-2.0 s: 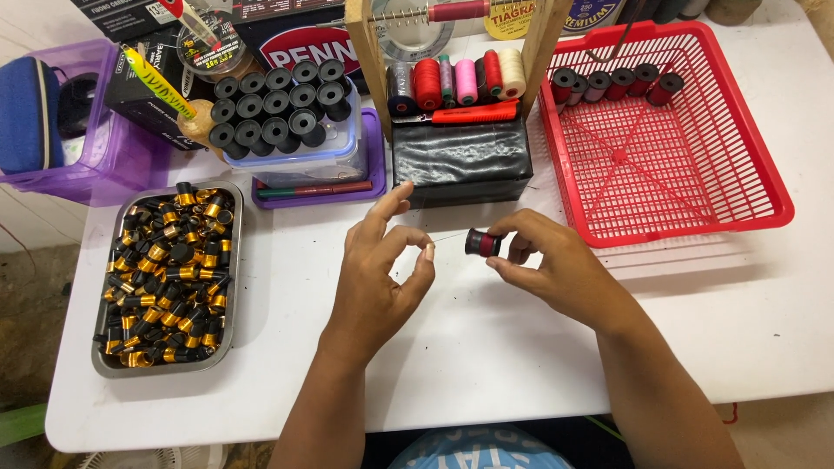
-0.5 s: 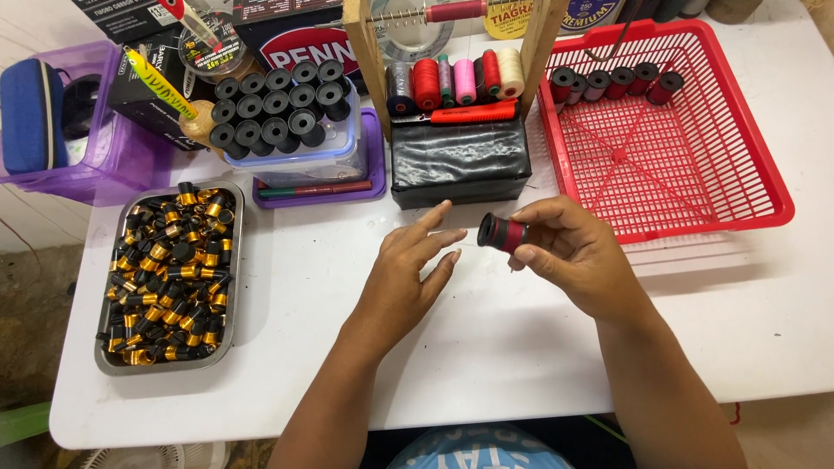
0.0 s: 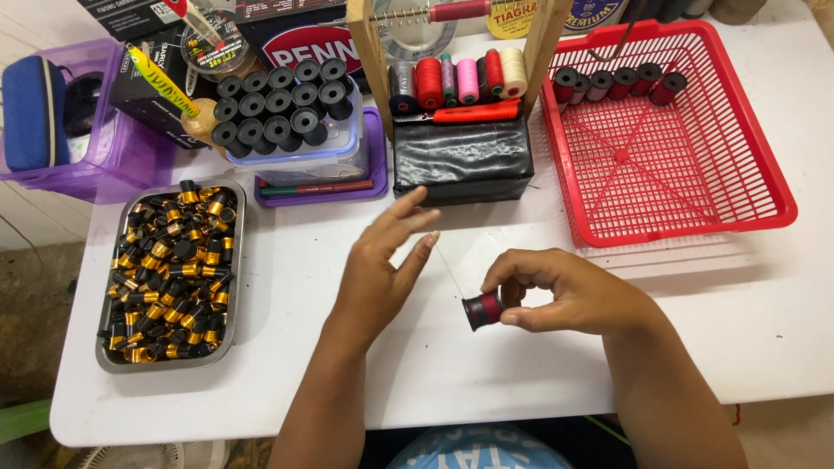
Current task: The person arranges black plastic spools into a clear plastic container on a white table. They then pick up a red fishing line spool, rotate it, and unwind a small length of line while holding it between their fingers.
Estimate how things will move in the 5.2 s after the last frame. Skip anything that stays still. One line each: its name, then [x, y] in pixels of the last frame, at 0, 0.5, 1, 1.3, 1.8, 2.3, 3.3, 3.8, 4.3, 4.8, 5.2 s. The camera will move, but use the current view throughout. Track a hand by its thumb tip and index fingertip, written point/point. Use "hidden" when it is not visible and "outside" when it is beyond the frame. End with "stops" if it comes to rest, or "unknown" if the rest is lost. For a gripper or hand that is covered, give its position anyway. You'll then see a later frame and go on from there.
black spool wound with dark red line: [483, 310] [487, 235] [507, 209] [517, 205] [512, 223] [493, 283] [486, 236] [505, 210] [514, 206] [512, 216] [512, 218]
left hand: [432, 234]/[444, 214] [436, 250]/[439, 250] [451, 253]/[453, 251] [460, 257]/[462, 248] [462, 258]/[468, 243] [451, 255]/[469, 240] [432, 252]/[439, 250] [446, 256]/[450, 251] [452, 259]/[456, 248] [458, 260]/[461, 238] [459, 258]/[465, 226]
right hand: [502, 319]/[484, 295] [493, 258]/[491, 226] [510, 230]/[521, 200] [521, 229]/[531, 196] [525, 241]/[525, 209] [512, 291]/[497, 262] [493, 258]/[490, 225] [506, 231]/[516, 200] [520, 226]/[531, 197] [525, 232]/[527, 203] [531, 232]/[525, 208]

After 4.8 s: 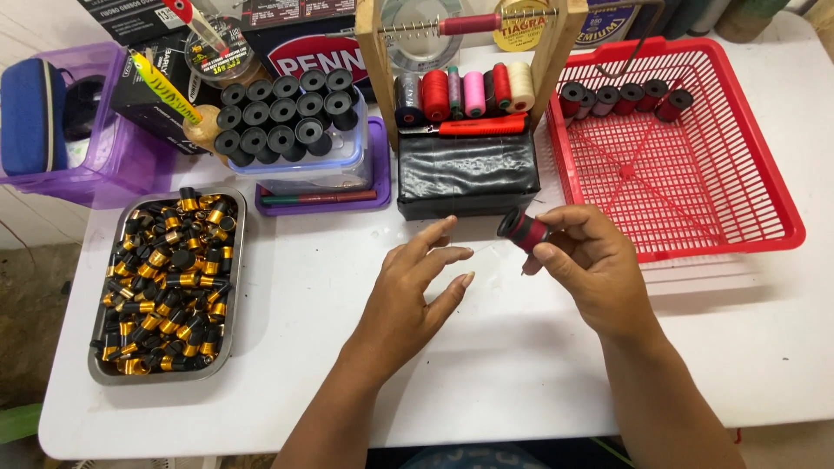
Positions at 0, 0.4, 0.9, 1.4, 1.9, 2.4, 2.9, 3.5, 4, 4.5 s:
black spool wound with dark red line: [524, 231] [524, 233] [496, 301] [480, 318] [484, 263] [501, 234] [511, 228] [514, 236] [507, 278] [479, 303]
left hand: [469, 275]/[472, 252] [471, 273]/[477, 240] [445, 258]/[464, 235] [441, 253]/[453, 227] [445, 259]/[451, 255] [456, 263]/[462, 260] [467, 269]/[472, 257] [475, 272]/[482, 245] [462, 264]/[483, 247] [442, 248]/[448, 224]
right hand: [538, 248]/[539, 219] [544, 248]/[537, 223] [516, 311]/[500, 282] [497, 329]/[482, 308] [496, 282]/[490, 252] [509, 259]/[512, 225] [517, 250]/[524, 218] [528, 253]/[527, 224] [529, 289]/[517, 257] [493, 317]/[481, 293]

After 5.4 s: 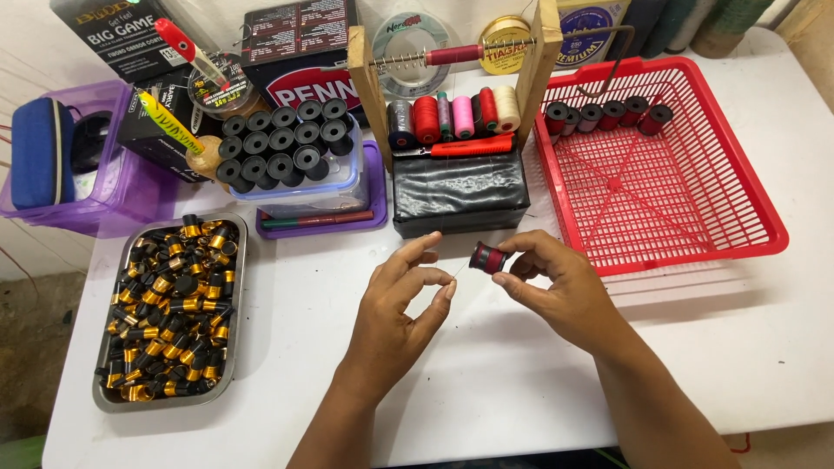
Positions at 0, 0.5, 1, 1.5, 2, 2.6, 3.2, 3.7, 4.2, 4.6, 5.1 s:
black spool wound with dark red line: [489, 258] [498, 249] [497, 260] [488, 311] [469, 297] [490, 248] [513, 230] [513, 234] [506, 243] [485, 314] [476, 290]
left hand: [452, 287]/[455, 284] [458, 292]/[462, 280] [457, 292]/[462, 269] [442, 287]/[458, 270] [418, 272]/[422, 266] [436, 284]/[440, 283] [456, 293]/[457, 282] [463, 294]/[464, 274] [464, 295]/[465, 264] [442, 283]/[460, 263] [427, 279]/[429, 273]
right hand: [496, 283]/[497, 250] [507, 273]/[510, 239] [511, 281]/[510, 249] [509, 323]/[497, 291] [479, 317]/[468, 286] [494, 271]/[503, 244] [521, 251]/[534, 218] [514, 257]/[525, 225] [518, 258]/[517, 232] [505, 323]/[487, 297] [485, 312]/[477, 279]

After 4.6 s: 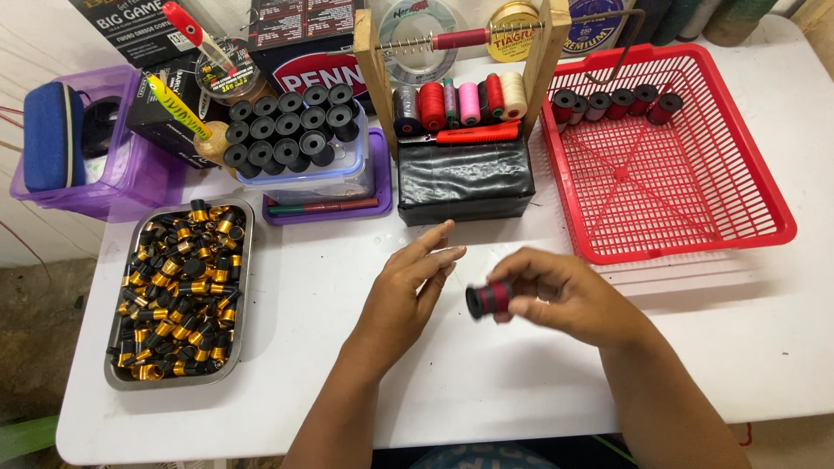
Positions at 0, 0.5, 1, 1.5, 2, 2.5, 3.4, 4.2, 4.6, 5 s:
black spool wound with dark red line: [490, 298] [481, 276] [495, 244] [505, 237] [511, 235] [516, 233] [517, 230] [472, 310] [503, 243] [516, 235]
left hand: [448, 268]/[466, 248] [433, 263]/[434, 257] [449, 272]/[451, 269] [452, 272]/[455, 268] [454, 272]/[457, 266] [454, 269]/[455, 259] [453, 263]/[452, 259] [412, 252]/[416, 243] [434, 273]/[437, 274] [450, 276]/[450, 277]
right hand: [510, 307]/[493, 281] [490, 298]/[483, 265] [500, 267]/[507, 238] [504, 259]/[518, 234] [509, 256]/[525, 231] [513, 256]/[531, 230] [521, 251]/[533, 224] [484, 326]/[471, 296] [503, 268]/[517, 242] [517, 258]/[530, 234]

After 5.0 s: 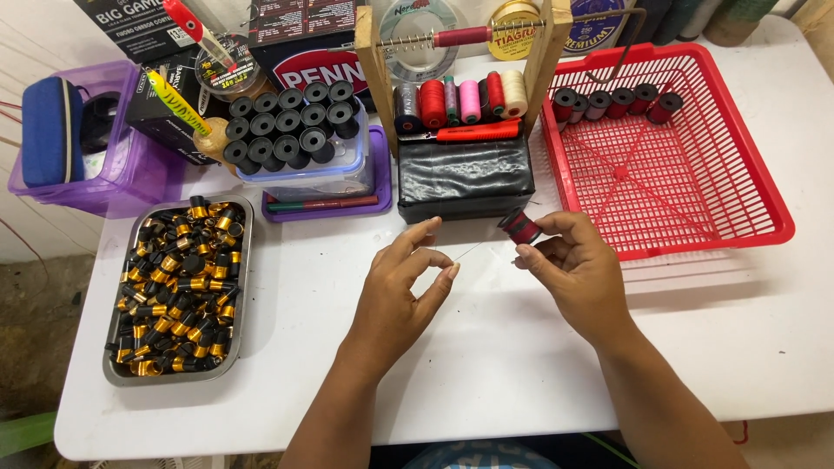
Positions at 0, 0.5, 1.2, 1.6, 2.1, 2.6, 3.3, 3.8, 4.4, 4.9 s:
black spool wound with dark red line: [521, 228] [519, 241] [477, 302] [509, 237] [527, 226] [534, 221] [517, 230] [531, 221] [537, 227] [520, 273]
left hand: [455, 268]/[455, 270] [454, 270]/[460, 257] [431, 255]/[433, 234] [442, 265]/[442, 267] [447, 266]/[446, 262] [441, 260]/[440, 263] [406, 250]/[411, 256] [434, 263]/[435, 268] [448, 265]/[449, 261] [449, 273]/[460, 259]
right hand: [522, 251]/[536, 227] [534, 253]/[530, 233] [488, 323]/[473, 290] [509, 261]/[525, 236] [528, 250]/[549, 229] [533, 245]/[555, 223] [526, 246]/[528, 226] [529, 245]/[551, 222] [552, 240]/[551, 220] [546, 282]/[526, 254]

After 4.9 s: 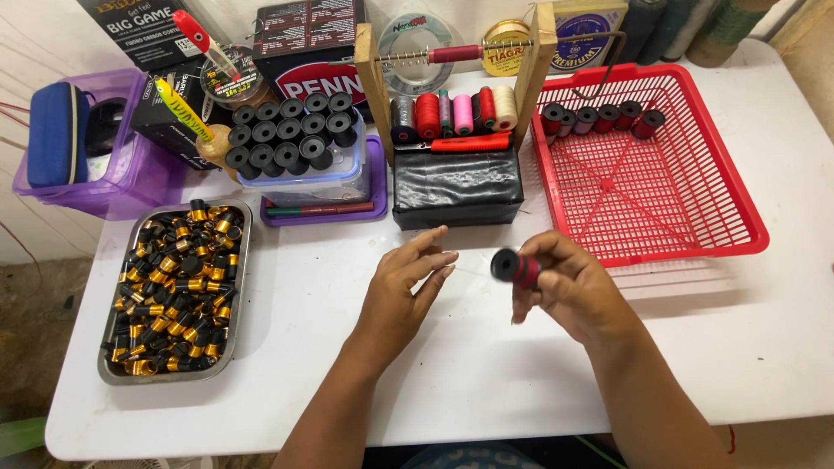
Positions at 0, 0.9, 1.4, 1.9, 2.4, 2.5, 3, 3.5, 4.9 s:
black spool wound with dark red line: [516, 268] [497, 258] [514, 243] [522, 240] [515, 264] [505, 287] [467, 324] [500, 251] [523, 251]
left hand: [448, 268]/[459, 255] [444, 275]/[442, 278] [445, 270]/[446, 276] [451, 271]/[454, 268] [453, 282]/[462, 269] [448, 281]/[464, 271] [418, 264]/[423, 244] [435, 279]/[437, 280] [448, 281]/[456, 266]
right hand: [541, 276]/[523, 251] [500, 282]/[510, 254] [513, 267]/[529, 241] [524, 264]/[538, 239] [533, 281]/[529, 258] [524, 303]/[517, 274] [479, 340]/[471, 324] [503, 275]/[515, 248] [531, 272]/[542, 245]

